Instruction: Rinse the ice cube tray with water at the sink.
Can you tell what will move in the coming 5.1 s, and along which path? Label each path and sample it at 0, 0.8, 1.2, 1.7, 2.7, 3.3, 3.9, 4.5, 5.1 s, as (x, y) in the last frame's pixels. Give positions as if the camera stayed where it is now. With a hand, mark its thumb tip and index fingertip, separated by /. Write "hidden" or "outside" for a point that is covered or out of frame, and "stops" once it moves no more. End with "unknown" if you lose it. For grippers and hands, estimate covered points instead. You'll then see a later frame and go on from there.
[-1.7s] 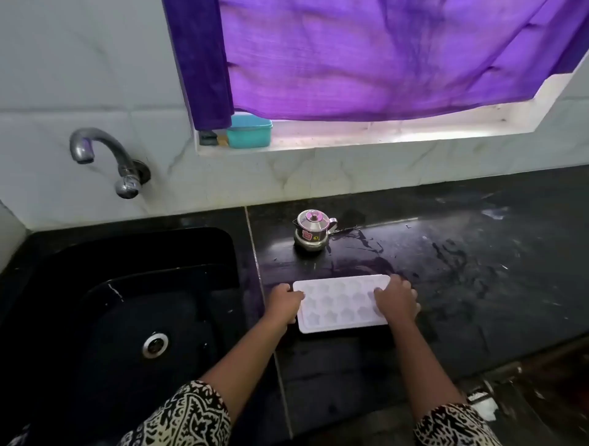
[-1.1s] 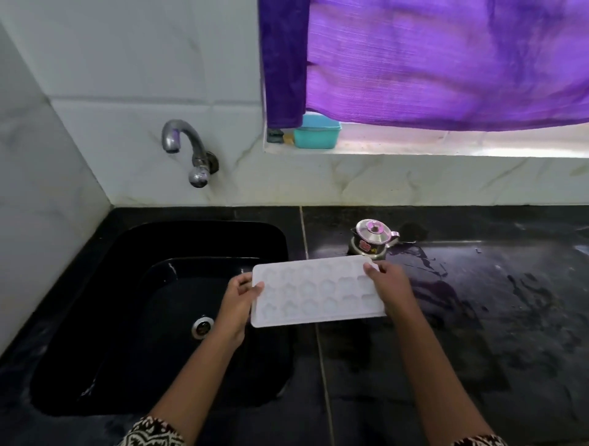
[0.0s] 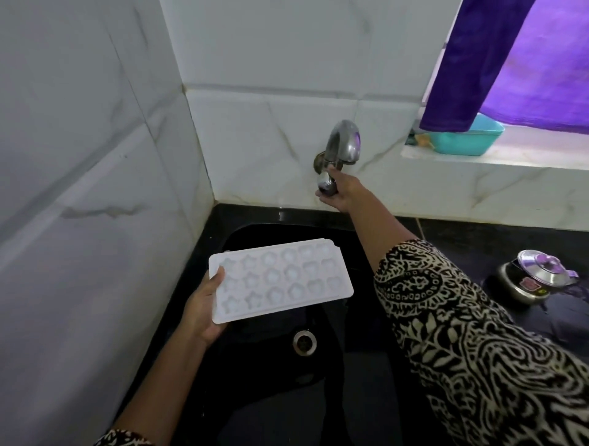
white ice cube tray: (281, 280) (271, 280) (269, 284) (270, 288) (297, 264) (292, 257) (292, 257) (291, 260) (283, 258)
left hand: (226, 266)/(240, 258) (214, 268)/(229, 260) (211, 272)/(228, 265) (213, 274)/(229, 268) (236, 247)/(255, 246) (236, 248)/(244, 243) (240, 244)/(242, 240) (239, 248)/(242, 244) (233, 250)/(234, 245)
right hand: (326, 166)/(325, 176) (320, 168)/(325, 177) (319, 173)/(323, 177) (323, 178)/(320, 179) (327, 239)/(331, 229) (318, 235)/(325, 223) (324, 234)/(325, 223) (329, 233)/(327, 229) (349, 235)/(344, 229)

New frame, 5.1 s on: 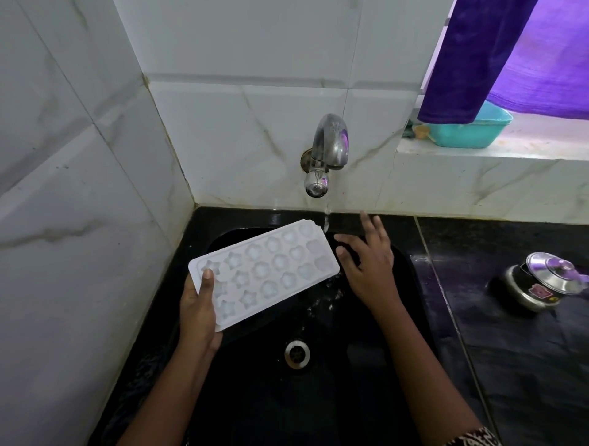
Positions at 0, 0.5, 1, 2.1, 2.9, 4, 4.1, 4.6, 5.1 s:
white ice cube tray: (266, 272) (277, 265) (275, 264) (276, 263) (270, 266) (265, 259) (269, 257) (270, 260) (274, 264)
left hand: (208, 267)/(211, 259) (216, 260)/(220, 252) (216, 260)/(221, 252) (217, 260)/(220, 253) (213, 272)/(214, 261) (214, 267)/(210, 257) (219, 267)/(214, 256) (205, 263)/(216, 256) (196, 257)/(224, 261)
right hand: (339, 245)/(334, 237) (313, 243)/(319, 240) (315, 247)/(319, 236) (316, 243)/(318, 234) (333, 249)/(332, 237) (316, 252)/(315, 243) (313, 249)/(317, 240) (322, 250)/(320, 241) (318, 255)/(319, 249)

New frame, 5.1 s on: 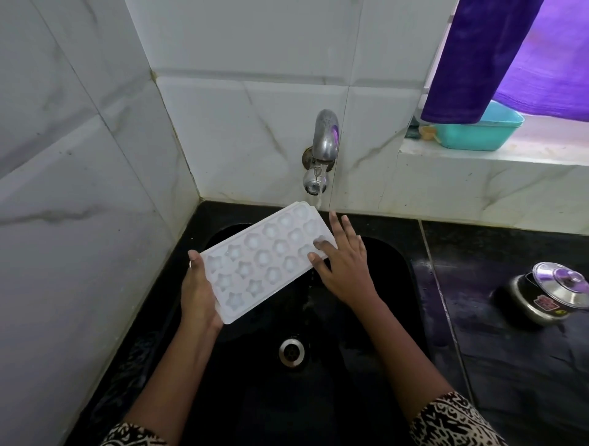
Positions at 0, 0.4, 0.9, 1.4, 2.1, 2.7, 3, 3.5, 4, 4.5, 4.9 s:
white ice cube tray: (268, 258) (267, 259) (266, 261) (293, 264) (296, 264) (294, 265) (293, 265) (296, 263) (294, 271) (288, 259) (288, 261)
left hand: (190, 246)/(220, 253) (197, 247)/(219, 254) (199, 252)/(218, 256) (229, 250)/(246, 254) (233, 248)/(248, 254) (231, 249)/(246, 256) (231, 249)/(246, 257) (233, 248)/(247, 256) (228, 252)/(241, 259) (221, 247)/(236, 252) (223, 250)/(237, 255)
right hand: (312, 252)/(315, 246) (318, 245)/(320, 245) (319, 255)/(317, 243) (315, 240)/(317, 231) (302, 245)/(313, 232) (303, 245)/(310, 230) (304, 248)/(311, 231) (302, 244)/(312, 228) (310, 241)/(314, 233) (320, 250)/(318, 238) (313, 248)/(317, 244)

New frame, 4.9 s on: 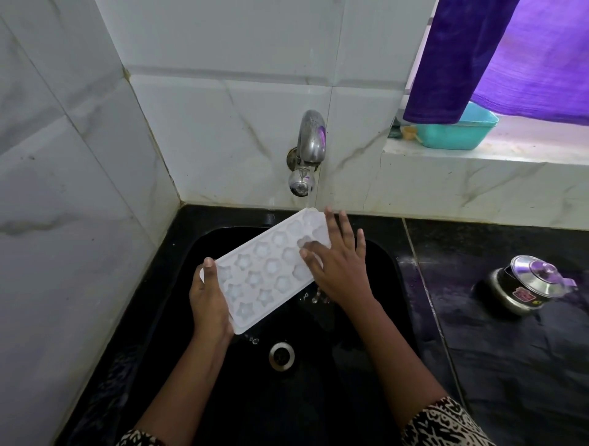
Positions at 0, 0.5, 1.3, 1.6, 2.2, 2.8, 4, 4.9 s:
white ice cube tray: (276, 265) (275, 257) (276, 258) (277, 260) (277, 261) (268, 259) stops
left hand: (208, 256)/(223, 260) (207, 247)/(222, 254) (208, 248)/(223, 253) (209, 250)/(223, 255) (209, 252)/(223, 258) (199, 255)/(214, 257) stops
right hand: (302, 250)/(305, 245) (299, 248)/(301, 235) (291, 249)/(298, 235) (294, 251)/(300, 237) (292, 252)/(299, 238) (316, 259)/(316, 245) (289, 262)/(296, 247) (293, 262)/(299, 250)

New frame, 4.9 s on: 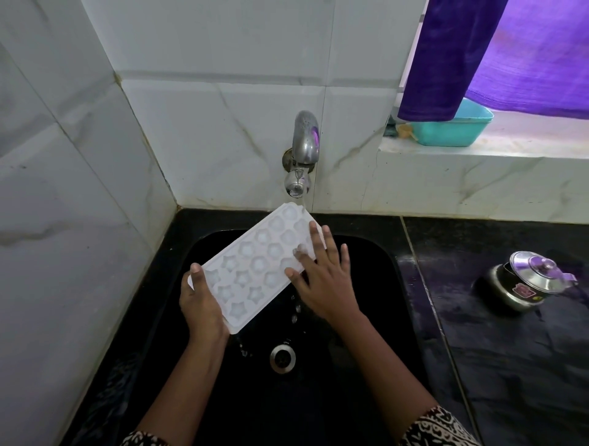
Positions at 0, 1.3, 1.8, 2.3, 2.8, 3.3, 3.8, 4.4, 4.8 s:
white ice cube tray: (262, 264) (302, 263) (293, 267) (297, 261) (302, 263) (299, 265) (294, 265) (292, 257) (288, 255)
left hand: (194, 263)/(209, 265) (238, 252)/(249, 254) (233, 252)/(243, 257) (234, 250)/(247, 256) (238, 250)/(251, 257) (235, 249)/(247, 256) (231, 249)/(244, 256) (229, 247)/(243, 252) (224, 245)/(238, 250)
right hand: (291, 264)/(297, 252) (298, 243)/(304, 233) (295, 249)/(299, 243) (285, 251)/(296, 238) (287, 245)/(300, 241) (293, 243)/(303, 241) (297, 246)/(300, 239) (316, 260)/(318, 245) (293, 258)/(298, 248)

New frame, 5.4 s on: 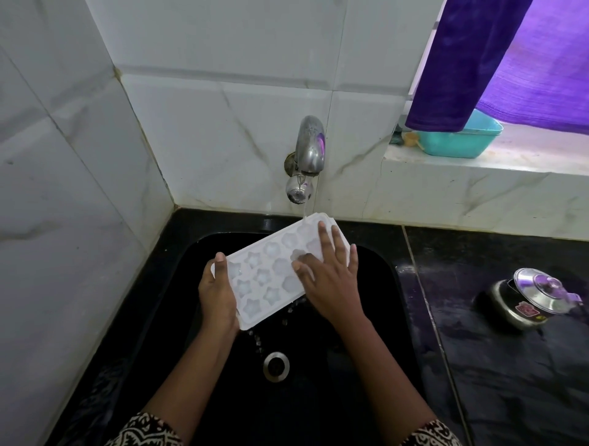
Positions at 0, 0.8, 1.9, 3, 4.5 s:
right hand: (295, 260)/(299, 260) (286, 268)/(296, 258) (311, 262)/(313, 254) (298, 271)/(302, 262) (297, 270)/(303, 270)

